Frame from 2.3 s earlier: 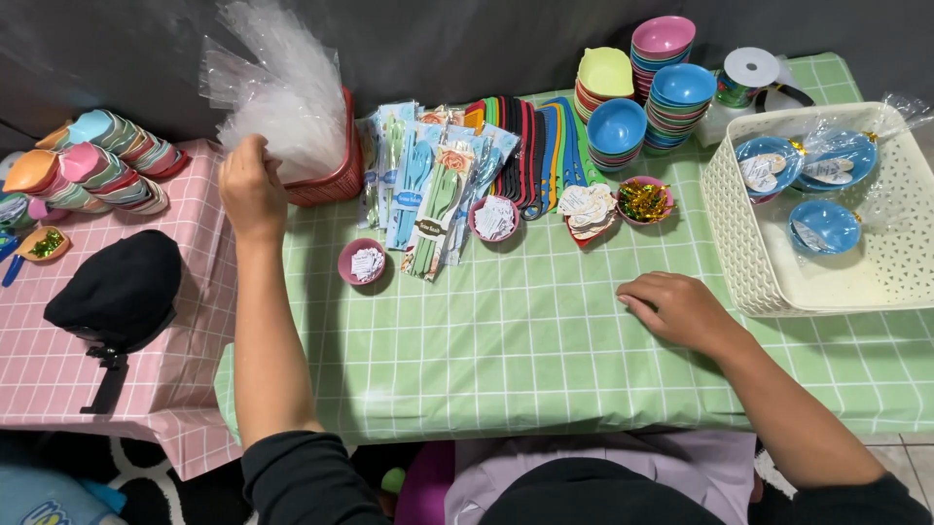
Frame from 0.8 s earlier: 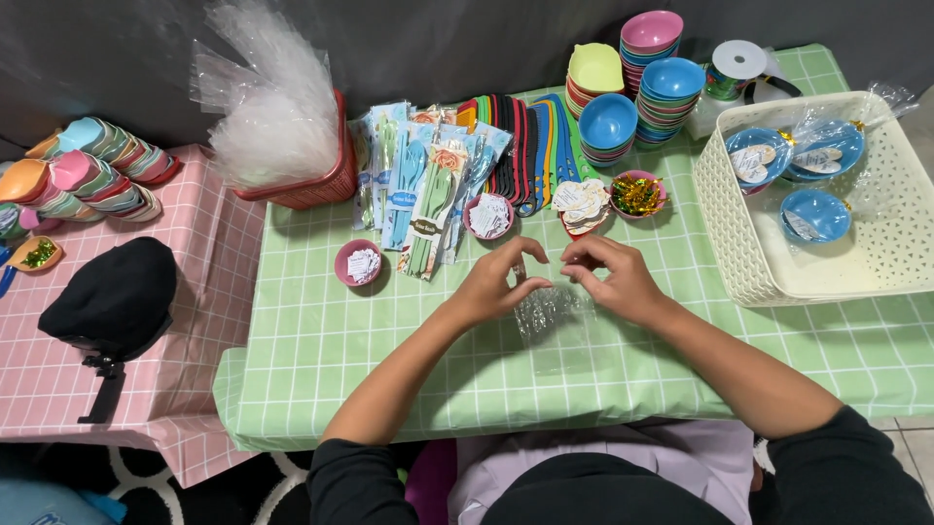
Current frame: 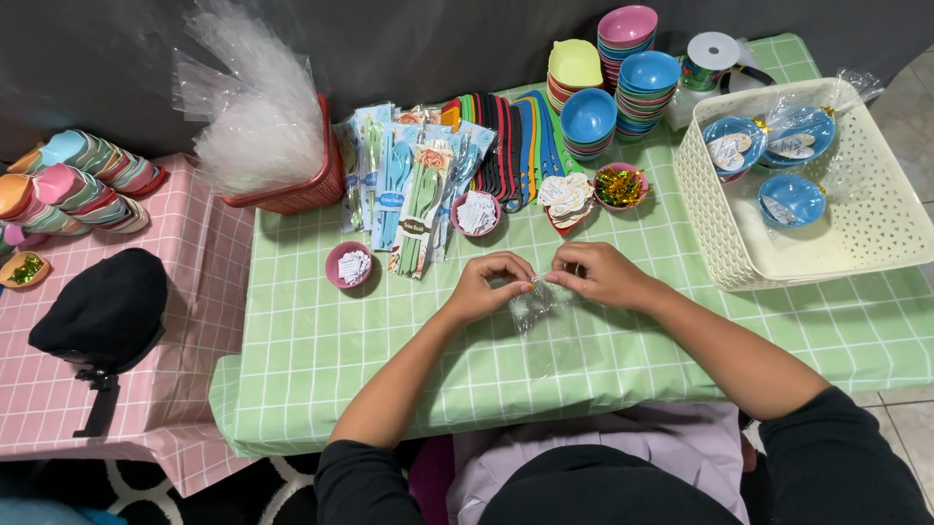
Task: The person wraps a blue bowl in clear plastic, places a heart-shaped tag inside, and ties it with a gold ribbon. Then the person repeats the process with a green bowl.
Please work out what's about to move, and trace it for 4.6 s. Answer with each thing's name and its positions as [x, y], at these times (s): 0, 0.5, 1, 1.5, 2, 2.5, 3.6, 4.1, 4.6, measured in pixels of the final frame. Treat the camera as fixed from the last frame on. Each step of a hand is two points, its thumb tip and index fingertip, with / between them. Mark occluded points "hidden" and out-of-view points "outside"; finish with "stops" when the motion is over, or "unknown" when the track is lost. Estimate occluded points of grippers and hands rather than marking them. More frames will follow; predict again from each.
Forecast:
clear plastic bag: [543, 318] [548, 328] [545, 322] [546, 320] [547, 321] [548, 323] [555, 317] [566, 301] [566, 288]
left hand: [536, 287]/[530, 285] [532, 277]/[528, 276] [525, 267]/[522, 263] [528, 269]/[524, 266] [528, 271]/[528, 265] [529, 273]/[530, 266] [526, 265]/[528, 265] [526, 255]/[529, 256] [522, 248]/[526, 251]
right hand: [548, 277]/[559, 279] [549, 281]/[564, 284] [554, 270]/[567, 275] [551, 274]/[569, 280] [551, 270]/[566, 275] [551, 274]/[567, 276] [554, 265]/[565, 269] [580, 223]/[579, 217] [633, 110]/[634, 97]

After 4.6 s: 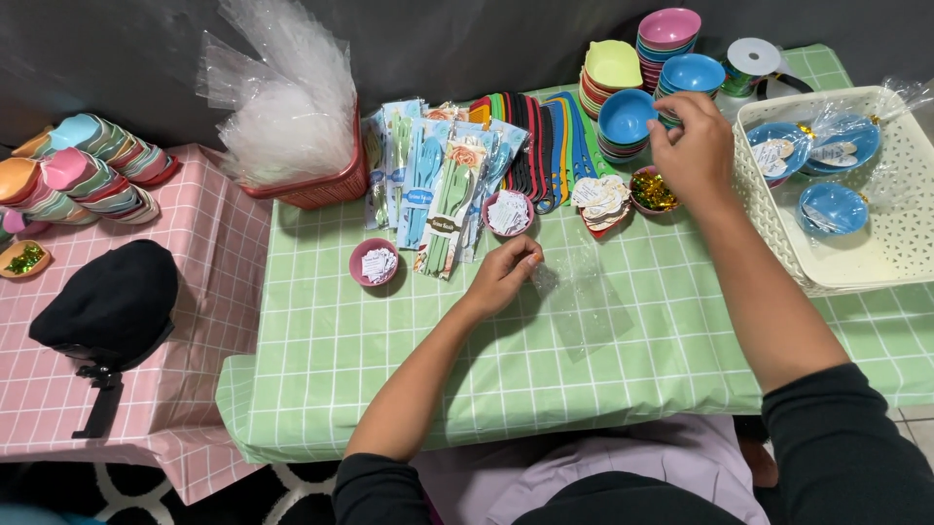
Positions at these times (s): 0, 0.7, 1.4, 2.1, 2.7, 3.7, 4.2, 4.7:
clear plastic bag: [581, 300] [572, 300] [558, 296] [544, 288] stops
small blue bowl: [626, 117] [620, 120] [546, 188] [523, 219] stops
left hand: [537, 258]/[541, 261] [534, 257]/[535, 260] [528, 250]/[533, 251] [513, 241]/[519, 241] [513, 242]/[488, 196] [516, 243]/[503, 201] [514, 241]/[504, 204] [516, 246]/[505, 210]
right hand: [653, 123]/[654, 109] [647, 119]/[643, 87] [575, 175]/[580, 172] [534, 224]/[528, 191] [546, 209]/[538, 186] [554, 193]/[544, 184] [574, 206]/[567, 183] [590, 212]/[582, 187]

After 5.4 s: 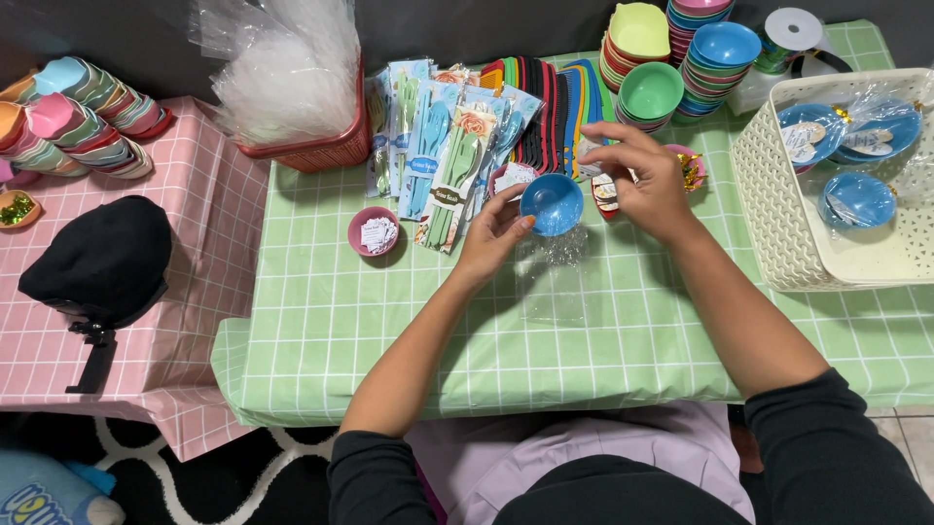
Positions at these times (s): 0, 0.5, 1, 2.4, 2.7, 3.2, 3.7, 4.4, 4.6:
small blue bowl: [552, 204] [549, 206] [549, 207] [549, 212] [547, 217] [544, 224] [536, 217] [543, 232] [547, 231]
white heart-shaped tag: [590, 155] [544, 205] [544, 203] [547, 205] [547, 210] [544, 217] [536, 210] [544, 227] [547, 226]
left hand: [534, 225]/[528, 188] [535, 223]/[530, 185] [535, 223]/[529, 186] [532, 222]/[527, 182] [532, 222]/[530, 189] [530, 218]/[531, 192] [513, 205]/[509, 196] [517, 212]/[508, 215] [520, 213]/[510, 217]
right hand: [598, 161]/[580, 165] [564, 192]/[545, 199] [560, 193]/[543, 194] [569, 190]/[556, 184] [567, 195]/[555, 188] [565, 203]/[550, 196] [554, 205]/[548, 186] [562, 196]/[570, 202] [564, 191]/[571, 197]

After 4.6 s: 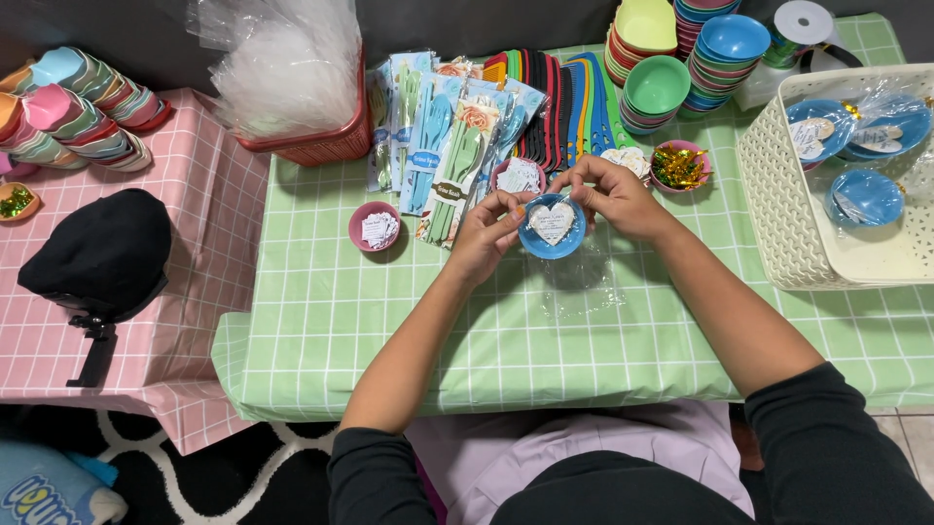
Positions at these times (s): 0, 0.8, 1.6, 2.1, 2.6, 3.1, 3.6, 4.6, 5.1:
clear plastic bag: [569, 267] [570, 271] [542, 259] [531, 254] [523, 255] [521, 255] [537, 242] [546, 251] [549, 236]
small blue bowl: [552, 226] [553, 234] [539, 255] [528, 262] [520, 269] [517, 274] [539, 253] [545, 264] [547, 246]
white heart-shaped tag: [552, 222] [553, 232] [540, 246] [529, 253] [523, 259] [520, 265] [533, 241] hidden hidden
left hand: [524, 208]/[515, 212] [525, 205]/[518, 210] [524, 203]/[516, 209] [520, 202]/[514, 206] [520, 202]/[513, 206] [522, 204]/[515, 197] [561, 250]/[523, 179] [567, 269]/[554, 204] [561, 233]/[544, 207]
right hand: [570, 186]/[576, 193] [568, 190]/[573, 195] [549, 216]/[552, 215] [541, 228]/[545, 221] [533, 238]/[542, 227] [534, 238]/[538, 234] [547, 217]/[548, 200] [587, 187]/[555, 203] [590, 206]/[589, 174]

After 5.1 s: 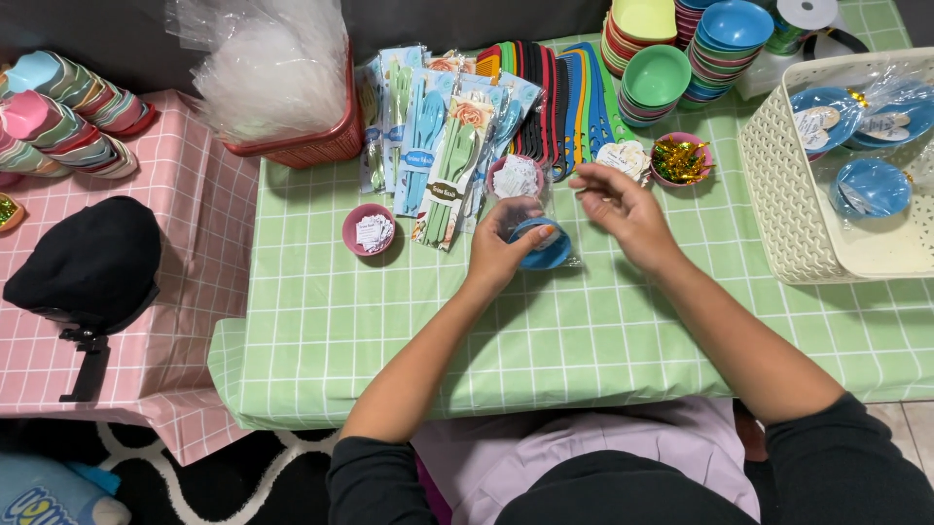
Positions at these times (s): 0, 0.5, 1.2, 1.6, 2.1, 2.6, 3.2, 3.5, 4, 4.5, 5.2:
clear plastic bag: [541, 233] [548, 235] [548, 237] [564, 223] [566, 224] [567, 232] [565, 243] [562, 238] [564, 241] [573, 241] [577, 255]
small blue bowl: [540, 244] [549, 249] [551, 253] [569, 238] [569, 236] [569, 245] [572, 262] [570, 263] [570, 258] [579, 260] [583, 269]
white heart-shaped tag: hidden [550, 242] hidden hidden hidden [569, 237] [566, 250] [564, 253] [564, 247] [578, 251] [578, 262]
left hand: [553, 230]/[536, 203] [550, 222]/[546, 209] [558, 226]/[552, 215] [577, 211]/[571, 198] [573, 207]/[570, 198] [571, 210]/[567, 204] [560, 206]/[560, 205] [536, 190]/[536, 184] [561, 195]/[547, 176] [564, 199]/[557, 195] [567, 209]/[565, 209]
right hand: [582, 202]/[580, 169] [561, 227]/[559, 198] [567, 213]/[549, 225] [588, 202]/[569, 209] [582, 202]/[568, 213] [589, 196]/[570, 208] [565, 215]/[562, 225] [562, 218]/[565, 235] [569, 218]/[571, 235] [583, 208]/[576, 221] [567, 226]/[571, 236]

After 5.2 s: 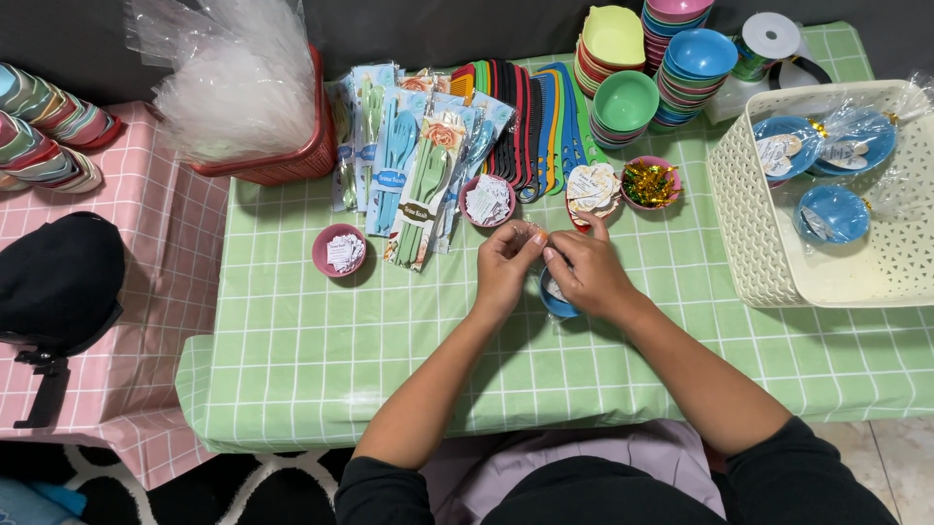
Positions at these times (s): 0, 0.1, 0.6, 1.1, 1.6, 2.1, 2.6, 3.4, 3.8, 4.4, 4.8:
clear plastic bag: [555, 280] [554, 279] [548, 257] [555, 271] [551, 269] [552, 275] [552, 279] [555, 264] [559, 287] [559, 298] [564, 286]
small blue bowl: [560, 295] [559, 293] [554, 279] [559, 290] [554, 285] [556, 292] [557, 292] [553, 273] [561, 300] [559, 308] [565, 295]
white heart-shaped tag: [556, 287] [554, 287] [549, 269] [556, 281] [549, 279] hidden hidden hidden [560, 293] [561, 302] [564, 288]
left hand: [545, 234]/[543, 233] [542, 233]/[541, 231] [538, 226]/[523, 202] [549, 236]/[546, 234] [544, 232]/[544, 228] [540, 233]/[538, 222] [540, 234]/[539, 223] [558, 242]/[547, 226] [561, 258]/[574, 274] [559, 289]/[566, 283] [560, 274]/[571, 267]
right hand: [545, 251]/[549, 260] [543, 251]/[551, 260] [557, 236]/[549, 249] [555, 240]/[555, 256] [550, 244]/[556, 260] [543, 249]/[557, 263] [539, 253]/[552, 261] [553, 241]/[531, 240] [549, 258]/[533, 251] [546, 279]/[551, 270] [627, 183]/[624, 176]

